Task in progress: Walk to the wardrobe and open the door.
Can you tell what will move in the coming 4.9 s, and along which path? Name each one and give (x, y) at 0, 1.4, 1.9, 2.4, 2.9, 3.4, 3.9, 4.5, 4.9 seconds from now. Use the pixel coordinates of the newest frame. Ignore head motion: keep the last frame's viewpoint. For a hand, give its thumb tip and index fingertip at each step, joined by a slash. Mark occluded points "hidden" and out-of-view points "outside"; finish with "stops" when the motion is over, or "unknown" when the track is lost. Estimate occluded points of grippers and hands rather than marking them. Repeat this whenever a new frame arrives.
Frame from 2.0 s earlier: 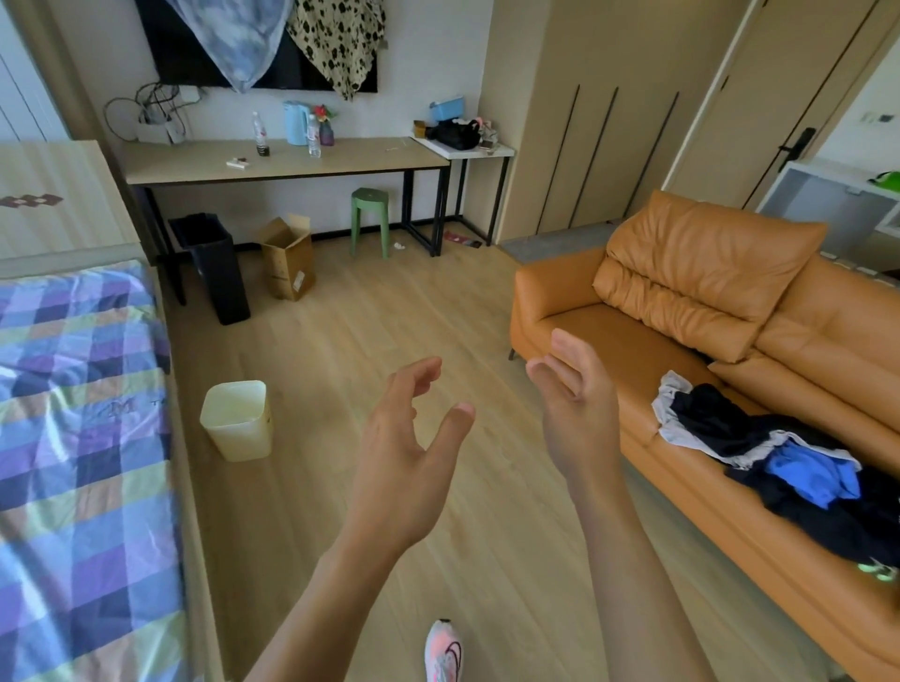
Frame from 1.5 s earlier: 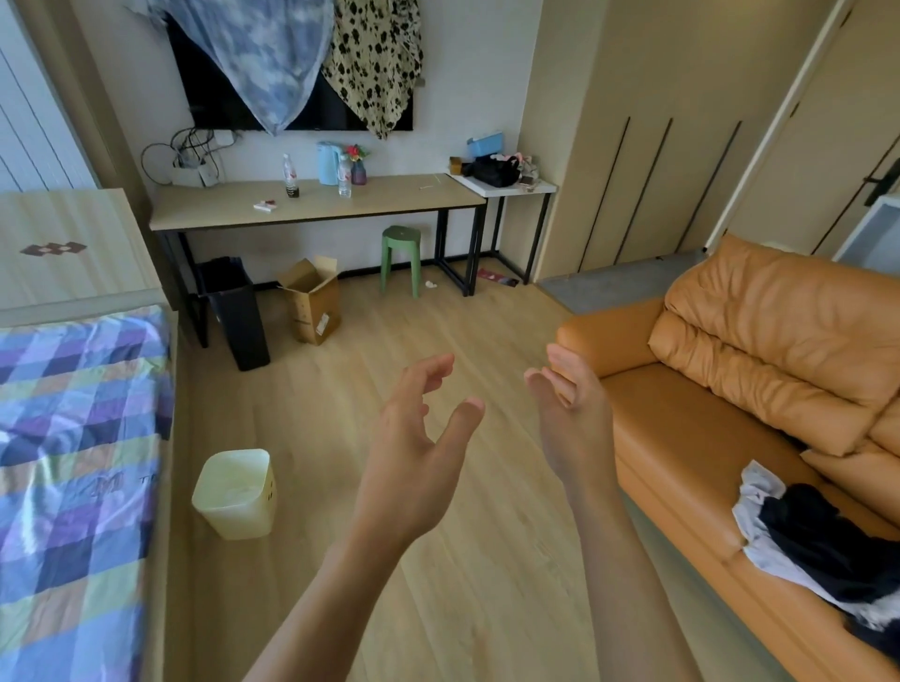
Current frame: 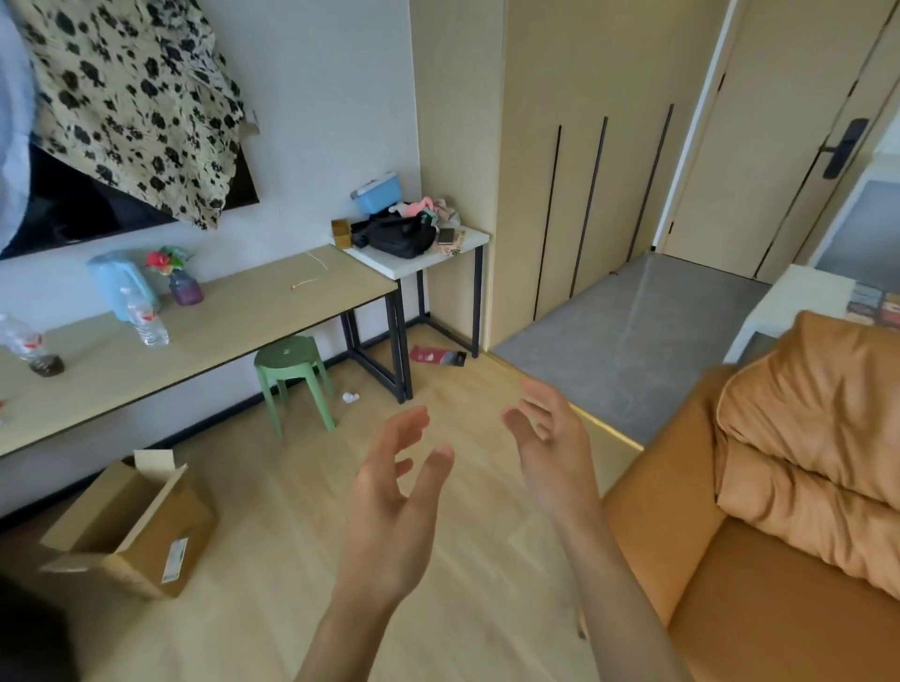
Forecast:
left hand: (443, 446)/(434, 407) (582, 178)/(583, 173) (631, 161)/(632, 156) (677, 159)/(679, 155) (712, 139)/(713, 135) (733, 124)/(734, 121) (733, 120)/(733, 118) (710, 108)/(707, 107) (697, 99)/(694, 99)
right hand: (504, 408)/(516, 380) (612, 189)/(620, 185) (649, 168)/(657, 165) (692, 167)/(699, 167) (725, 143)/(730, 143) (743, 131)/(747, 131) (743, 127)/(745, 126) (717, 110)/(715, 109) (693, 103)/(691, 104)

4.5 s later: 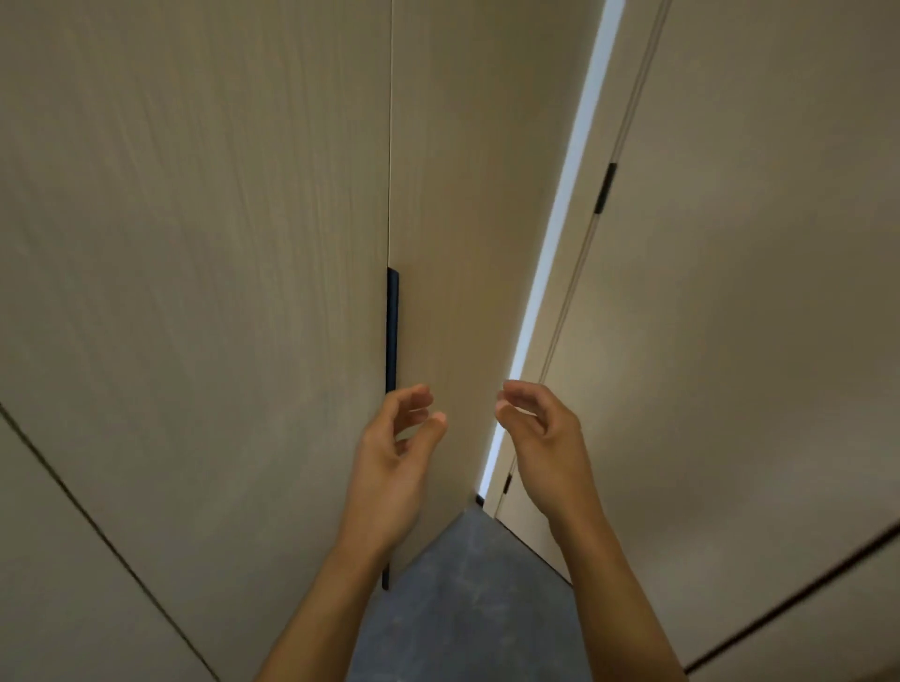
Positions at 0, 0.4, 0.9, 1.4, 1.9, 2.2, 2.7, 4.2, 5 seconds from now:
wooden wardrobe door with black handle: (471, 253) (471, 253) (497, 182) (524, 207) (626, 209) (657, 220) (666, 206) (629, 208) (629, 208)
plain wooden wardrobe door: (211, 295) (211, 295) (211, 295) (211, 295) (211, 295) (211, 295) (211, 295) (231, 178) (373, 257)
left hand: (437, 413)/(435, 390) (420, 302)/(414, 291) (419, 303)/(405, 289) (494, 264)/(458, 245) (654, 257)/(621, 214) (734, 270)/(710, 222) (777, 277)/(749, 236) (421, 267)/(402, 231) (463, 293)/(437, 280)
right hand: (498, 403)/(499, 386) (436, 295)/(434, 289) (382, 286)/(386, 272) (430, 311)/(434, 296) (579, 328)/(593, 333) (663, 320)/(675, 314) (691, 308)/(713, 296) (491, 330)/(516, 296) (439, 336)/(436, 338)

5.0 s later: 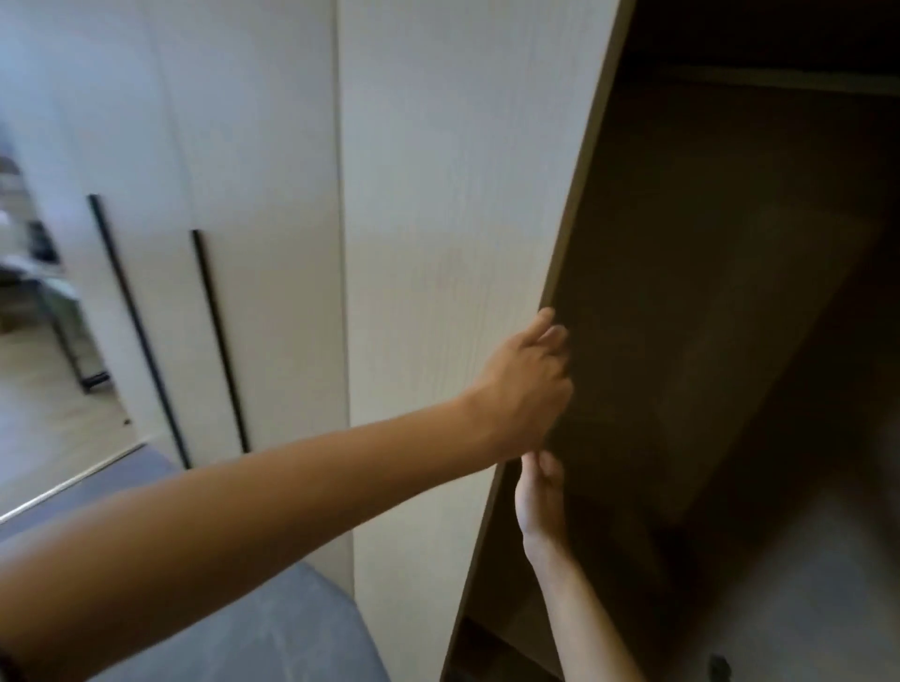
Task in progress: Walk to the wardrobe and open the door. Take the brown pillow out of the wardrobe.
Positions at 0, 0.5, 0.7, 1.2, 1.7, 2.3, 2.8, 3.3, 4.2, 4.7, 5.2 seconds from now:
plain wooden wardrobe door: (443, 295) (295, 354) (212, 326) (195, 245) (164, 224) outside stops
left hand: (548, 405)/(543, 376) (254, 301)/(257, 169) (118, 277)/(34, 117) outside (29, 171)/outside (333, 124)/(293, 43) outside outside outside outside outside
right hand: (522, 435)/(506, 428) (289, 471)/(277, 456) (177, 464)/(219, 399) (66, 355)/(132, 285) (112, 313)/(169, 272) (394, 167)/(436, 115) outside outside outside outside outside

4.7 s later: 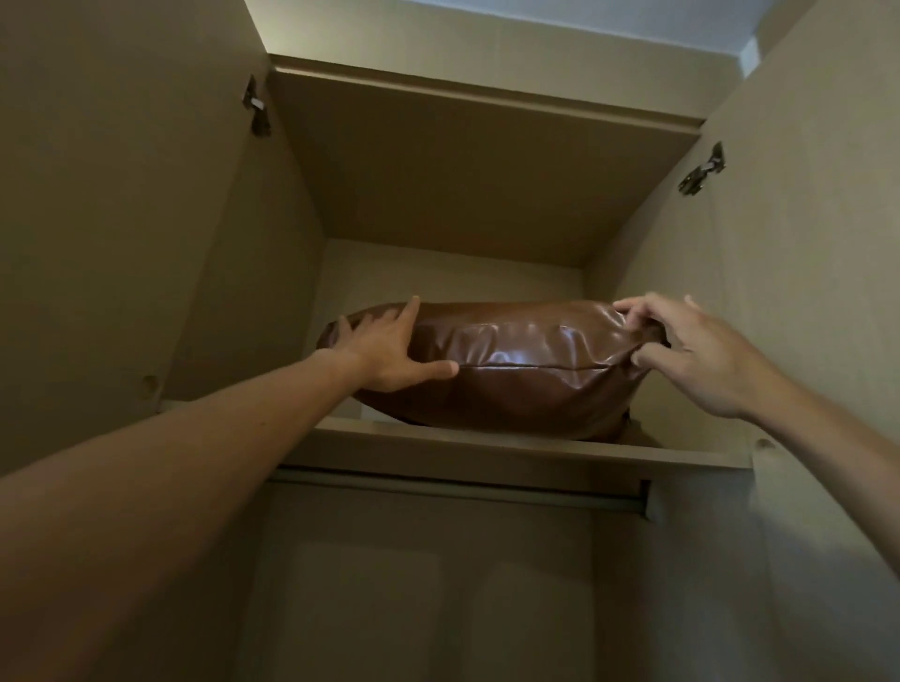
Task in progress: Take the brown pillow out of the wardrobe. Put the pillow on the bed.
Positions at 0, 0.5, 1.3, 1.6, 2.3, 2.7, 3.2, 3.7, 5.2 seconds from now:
brown leather pillow: (492, 366) (539, 367) (686, 423) (649, 442) (731, 476) (744, 620) hidden hidden hidden
left hand: (458, 364)/(415, 295) (479, 363)/(434, 308) (532, 346)/(471, 329) (526, 393)/(434, 343) (496, 441)/(437, 397) (371, 601)/(277, 508) unknown
right hand: (627, 347)/(631, 341) (561, 370)/(551, 348) (693, 408)/(689, 389) (655, 387)/(684, 389) (667, 455)/(659, 433) (614, 544)/(582, 473) outside unknown

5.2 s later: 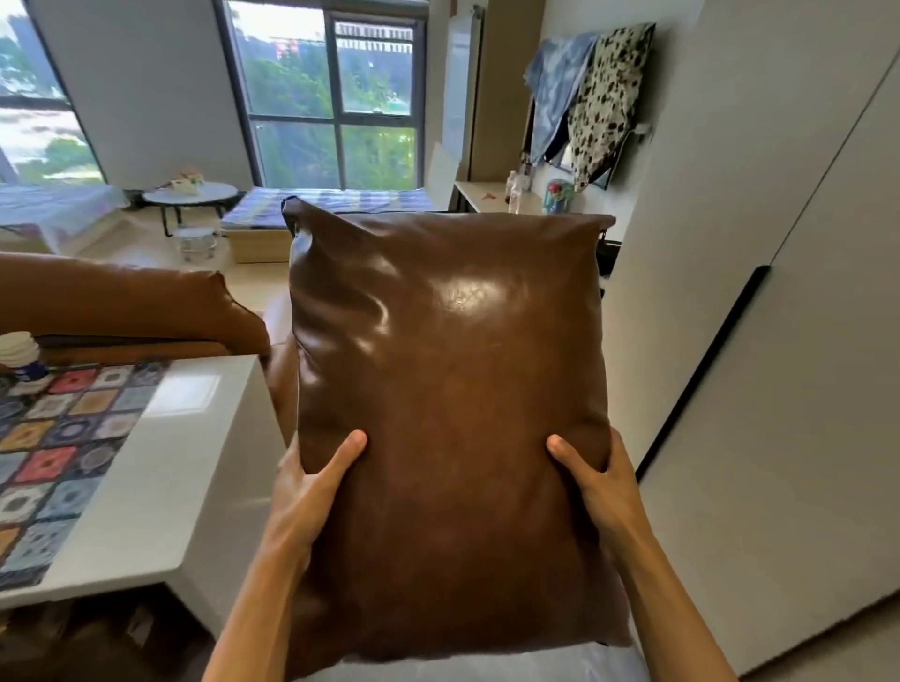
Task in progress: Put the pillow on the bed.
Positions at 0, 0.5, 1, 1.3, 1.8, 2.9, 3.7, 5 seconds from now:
brown leather pillow: (454, 433) (436, 314) (414, 247) (403, 226) (392, 197) (376, 157) (383, 148) (401, 146)
left hand: (365, 434)/(346, 417) (364, 294)/(365, 300) (364, 234)/(359, 249) (360, 212)/(362, 224) (360, 180)/(358, 197) (354, 147)/(353, 155) (365, 138)/(364, 144) (388, 139)/(386, 146)
right hand: (552, 437)/(583, 413) (508, 300)/(518, 309) (462, 238)/(465, 245) (441, 219)/(446, 225) (421, 187)/(431, 198) (399, 151)/(409, 158) (400, 146)/(405, 149) (415, 139)/(419, 146)

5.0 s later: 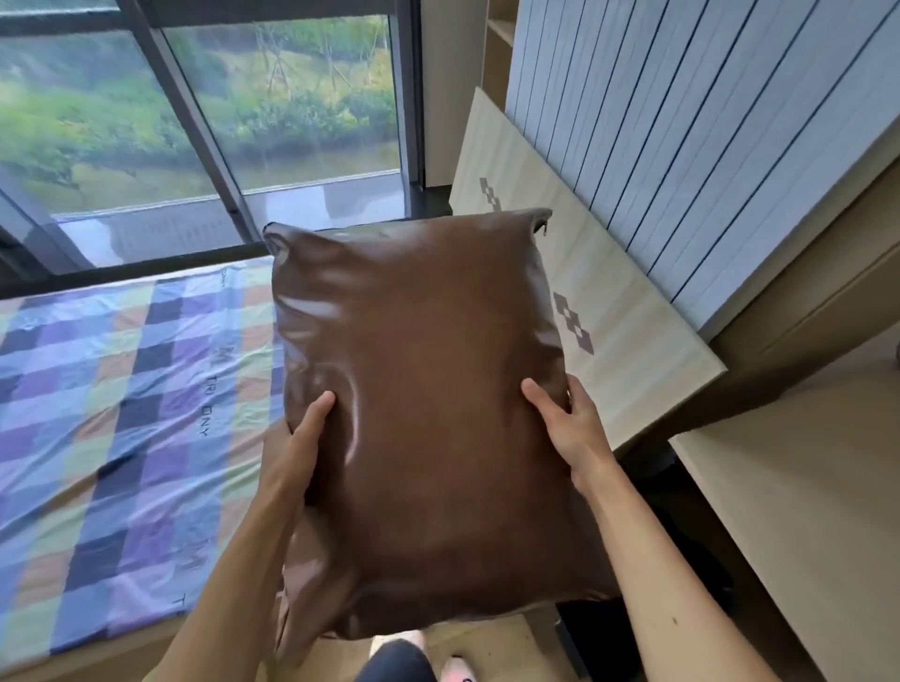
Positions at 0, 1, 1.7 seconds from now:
brown leather pillow: (429, 422) (440, 337) (449, 326)
left hand: (328, 394)/(325, 401) (404, 320)/(402, 330) (429, 306)/(408, 293)
right hand: (525, 377)/(535, 371) (476, 302)/(483, 305) (469, 308)/(490, 298)

